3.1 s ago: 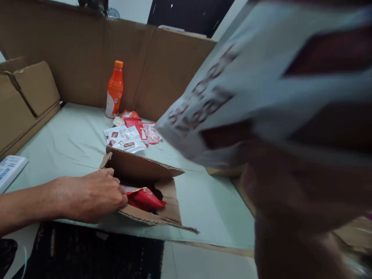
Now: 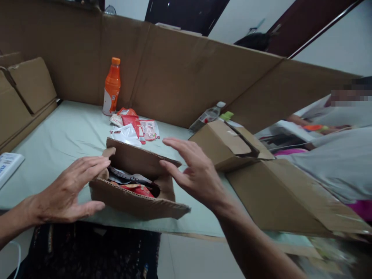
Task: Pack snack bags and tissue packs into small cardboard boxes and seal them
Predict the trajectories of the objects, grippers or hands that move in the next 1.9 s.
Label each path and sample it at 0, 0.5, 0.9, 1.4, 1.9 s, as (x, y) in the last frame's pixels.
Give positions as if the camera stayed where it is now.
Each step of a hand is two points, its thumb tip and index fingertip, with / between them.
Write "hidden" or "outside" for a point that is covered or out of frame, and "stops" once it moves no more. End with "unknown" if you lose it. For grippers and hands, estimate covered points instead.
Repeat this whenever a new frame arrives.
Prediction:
small taped cardboard box: (137, 184) (135, 187) (136, 177) (258, 207) (257, 187)
left hand: (101, 197)/(112, 165) (103, 172)/(113, 163) (100, 180)/(116, 166) (223, 178)/(239, 166) (224, 209)/(233, 184)
right hand: (161, 160)/(156, 148) (156, 229)/(151, 179) (161, 211)/(157, 174) (284, 234)/(294, 212) (276, 199)/(294, 193)

